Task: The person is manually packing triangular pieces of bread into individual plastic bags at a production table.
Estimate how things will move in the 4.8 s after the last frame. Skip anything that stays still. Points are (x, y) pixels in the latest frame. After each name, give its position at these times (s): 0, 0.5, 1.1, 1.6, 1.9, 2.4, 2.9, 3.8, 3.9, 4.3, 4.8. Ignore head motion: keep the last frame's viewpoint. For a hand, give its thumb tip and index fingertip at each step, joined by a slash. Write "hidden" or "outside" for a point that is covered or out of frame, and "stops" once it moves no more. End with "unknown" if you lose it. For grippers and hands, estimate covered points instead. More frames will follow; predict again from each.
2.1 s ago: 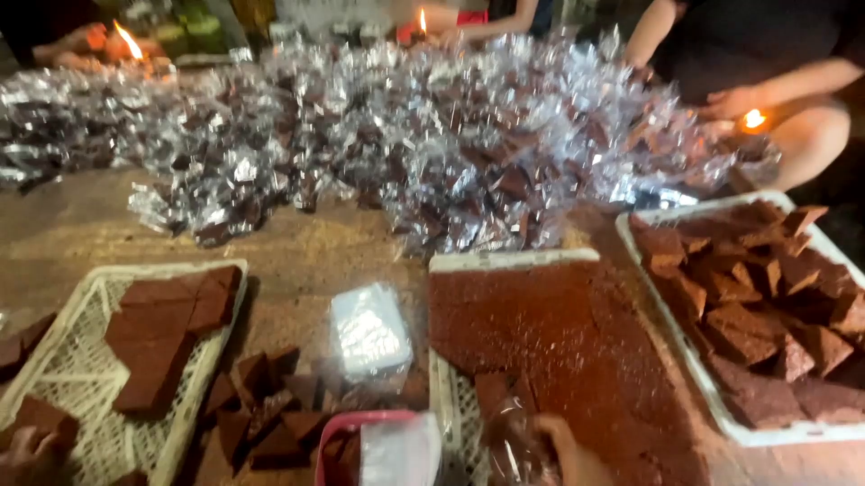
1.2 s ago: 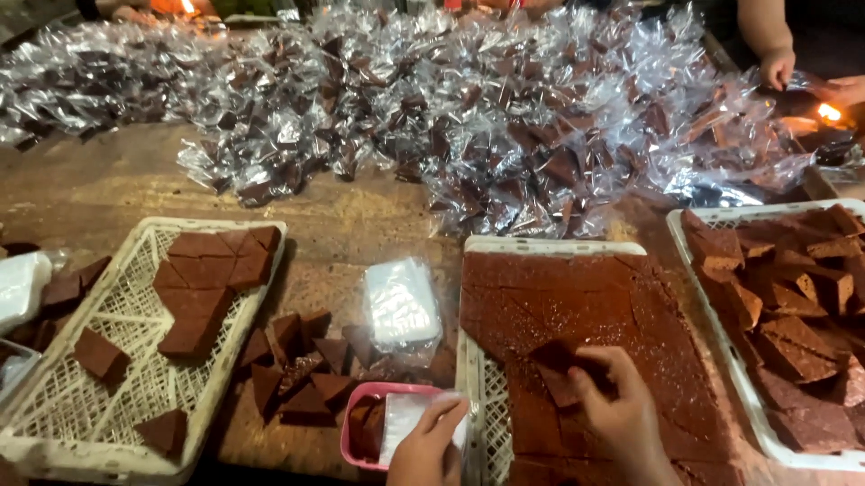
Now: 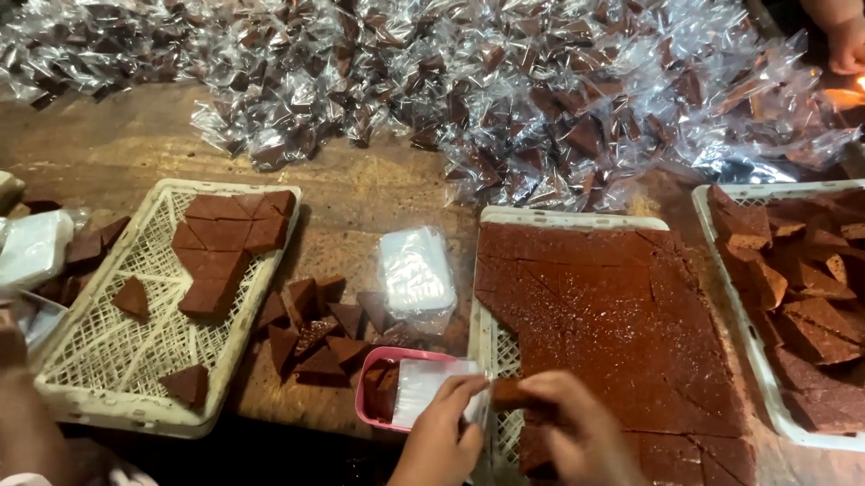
triangular brown bread piece: hidden (545, 445) (506, 414) (545, 413) hidden hidden hidden hidden hidden hidden hidden
triangular brown bread piece: hidden hidden hidden (497, 276) (489, 269) (446, 352) hidden hidden hidden hidden hidden
triangular brown bread piece: hidden hidden hidden hidden hidden hidden hidden hidden hidden (590, 297) (520, 385)
clear plastic bag: hidden (444, 384) (473, 397) (542, 413) hidden hidden hidden hidden hidden hidden hidden
clear plastic bag: hidden hidden hidden (441, 395) (444, 390) (448, 385) (512, 228) hidden hidden hidden hidden
clear plastic bag: hidden hidden hidden hidden hidden hidden (443, 383) (448, 393) (447, 392) (442, 395) (478, 366)
left hand: (503, 410)/(522, 378) (466, 421)/(476, 405) (482, 433)/(509, 379) (538, 431)/(541, 410) (468, 440)/(464, 422) (432, 396)/(455, 354) (480, 386)/(481, 375) (450, 411)/(433, 381) (447, 410)/(436, 383) (434, 402)/(447, 403) (505, 413)/(515, 359)
right hand: (538, 421)/(519, 390) (583, 382)/(580, 337) (524, 439)/(520, 410) (536, 394)/(515, 381) (491, 269)/(480, 246) (465, 361)/(459, 344) (529, 266)/(528, 274) (504, 236)/(513, 212) (506, 245)/(514, 226) (590, 313)/(596, 287) (515, 414)/(501, 380)

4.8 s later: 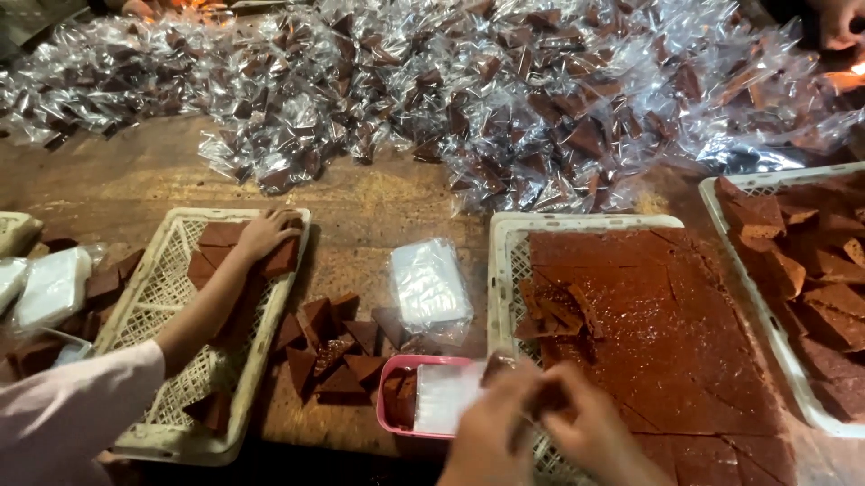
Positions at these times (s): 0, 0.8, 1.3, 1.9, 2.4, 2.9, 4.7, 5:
triangular brown bread piece: hidden (580, 307) (580, 307) (562, 324) (511, 396) hidden hidden hidden
clear plastic bag: hidden (462, 398) (518, 425) hidden hidden hidden hidden hidden
clear plastic bag: hidden hidden (451, 396) (460, 396) (487, 391) hidden hidden hidden
left hand: (525, 423)/(531, 369) (469, 408)/(478, 390) (510, 412)/(520, 391) (471, 420)/(492, 390) (506, 401)/(510, 358) (489, 432)/(475, 428) (149, 381)/(167, 373) (472, 430)/(461, 432)
right hand: (535, 424)/(519, 390) (585, 355)/(574, 340) unknown

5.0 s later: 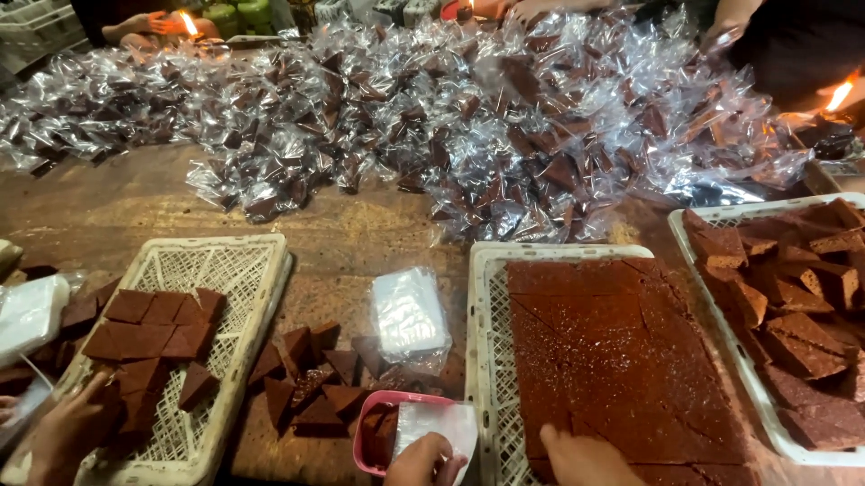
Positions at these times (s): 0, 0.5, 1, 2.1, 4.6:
triangular brown bread piece: hidden (551, 428) (561, 390) hidden hidden
triangular brown bread piece: hidden hidden (556, 442) (546, 423) hidden
clear plastic bag: (441, 432) (449, 435) (570, 368) hidden hidden
left hand: (452, 462)/(441, 465) (463, 457)/(478, 429) (471, 438)/(462, 422) (401, 408)/(408, 410) (433, 449)/(443, 433)
right hand: (532, 471)/(548, 445) (574, 460)/(555, 426) (594, 437)/(549, 364) (541, 449)/(537, 410) (530, 430)/(506, 370)

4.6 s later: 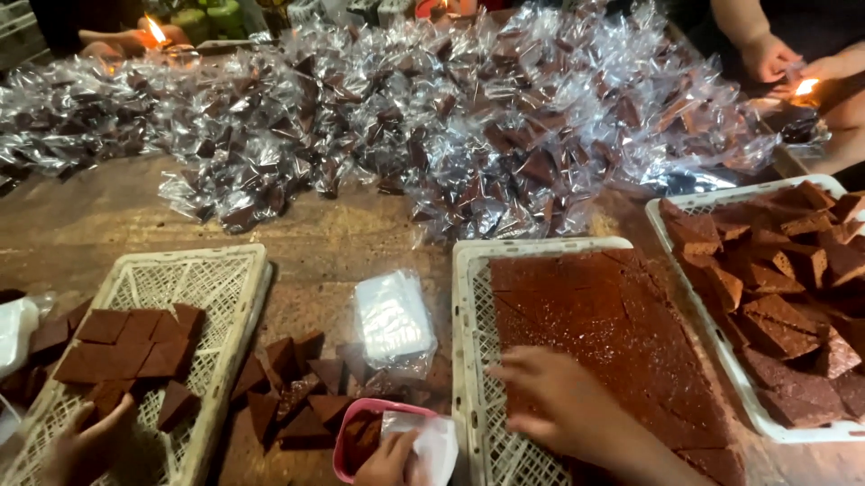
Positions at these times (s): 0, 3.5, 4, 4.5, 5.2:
triangular brown bread piece: hidden (545, 421) (523, 408) (552, 394) hidden
clear plastic bag: hidden (431, 423) (433, 428) (546, 394) hidden
left hand: (424, 448)/(433, 431) (443, 439)/(444, 428) (453, 464)/(465, 419) (490, 443)/(486, 431) (437, 454)/(451, 429)
right hand: (513, 424)/(487, 366) (546, 426)/(543, 420) (537, 445)/(519, 417) (553, 394)/(530, 375) (531, 351)/(530, 335)

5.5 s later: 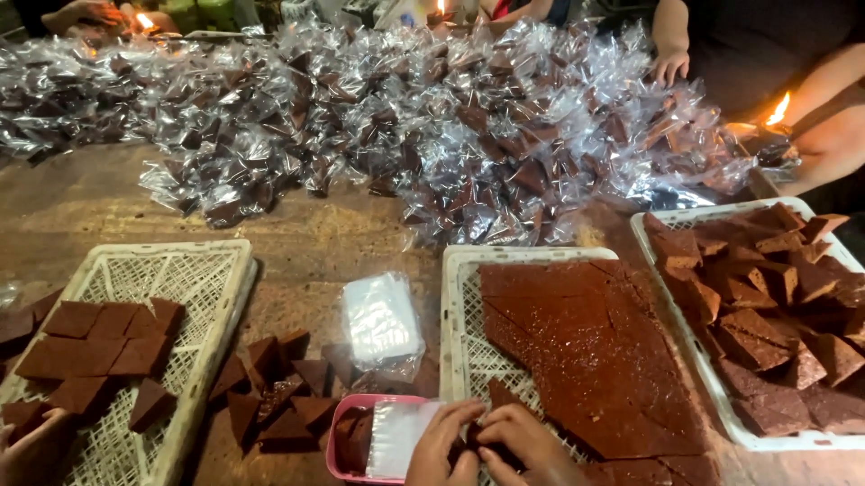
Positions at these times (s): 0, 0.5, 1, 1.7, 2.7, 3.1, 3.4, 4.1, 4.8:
triangular brown bread piece: (503, 397) (503, 397) (488, 427) hidden hidden hidden hidden hidden hidden
triangular brown bread piece: hidden hidden hidden (557, 398) (547, 370) hidden hidden hidden hidden
triangular brown bread piece: hidden hidden hidden hidden hidden (564, 375) (570, 352) (496, 437) hidden
triangular brown bread piece: hidden hidden hidden hidden (576, 481) (576, 481) (576, 481) (568, 443) (562, 415)
clear plastic bag: (459, 427) (534, 411) hidden hidden hidden hidden hidden hidden hidden
clear plastic bag: hidden hidden hidden (419, 435) (532, 342) hidden hidden hidden hidden
clear plastic bag: hidden hidden hidden hidden (420, 437) (417, 436) (412, 438) (475, 427) hidden
left hand: (469, 455)/(486, 412) (448, 452)/(455, 438) (427, 455)/(434, 444) (430, 480)/(431, 462) (436, 439)/(416, 423) (378, 464)/(367, 443) (382, 436)/(384, 425) (483, 453)/(495, 407) (426, 464)/(438, 451)
right hand: (484, 453)/(476, 440) (534, 394)/(519, 371) (488, 448)/(477, 422) (556, 435)/(557, 389) (569, 410)/(534, 370) (575, 405)/(571, 347) (593, 362)/(583, 350) (493, 458)/(485, 430) (568, 438)/(554, 408)

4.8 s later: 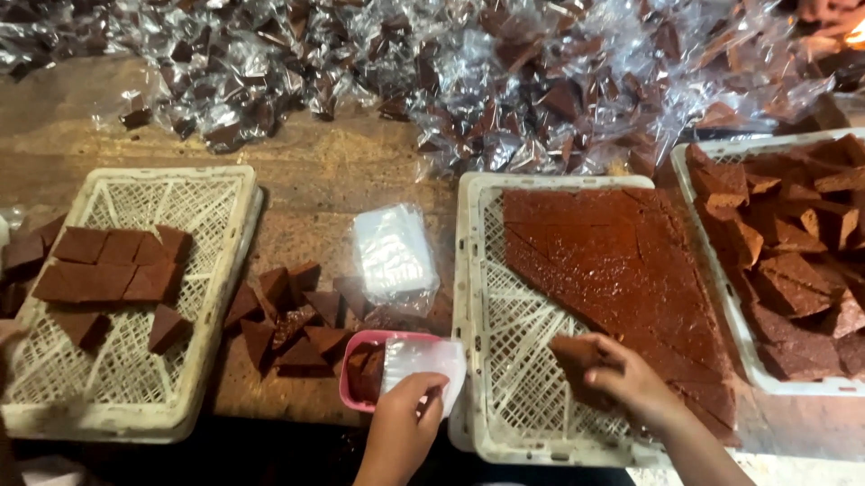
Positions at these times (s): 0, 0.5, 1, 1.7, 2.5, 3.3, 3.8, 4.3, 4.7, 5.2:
triangular brown bread piece: (578, 355) (502, 375) hidden hidden hidden hidden hidden hidden hidden hidden
triangular brown bread piece: hidden hidden (524, 384) (510, 395) hidden hidden hidden hidden hidden hidden
triangular brown bread piece: hidden hidden hidden hidden hidden hidden (546, 297) (489, 380) (515, 388) hidden
cut section of brown bread: hidden hidden hidden (538, 257) (535, 253) (513, 363) (518, 408) stops
clear plastic bag: (427, 371) (461, 376) (529, 226) hidden hidden hidden hidden hidden hidden hidden
clear plastic bag: hidden hidden (427, 368) (460, 373) hidden hidden hidden hidden hidden hidden
clear plastic bag: hidden hidden hidden hidden (422, 375) (422, 375) (427, 368) (432, 373) (516, 392) hidden
left hand: (437, 396)/(449, 384) (472, 401)/(479, 347) (444, 411)/(446, 398) (497, 391)/(499, 365) (588, 422)/(583, 401) (529, 433)/(533, 431) (441, 406)/(443, 398) (442, 394)/(457, 360) (509, 421)/(512, 395) (408, 383)/(407, 377)
right hand: (583, 377)/(570, 347) (536, 402)/(512, 371) (560, 328)/(543, 297) (514, 410)/(507, 390) (492, 203)/(502, 175) (506, 346)/(507, 306) (551, 310)/(565, 298) (534, 399)/(505, 373) (541, 386)/(512, 361) (538, 328)/(521, 310)

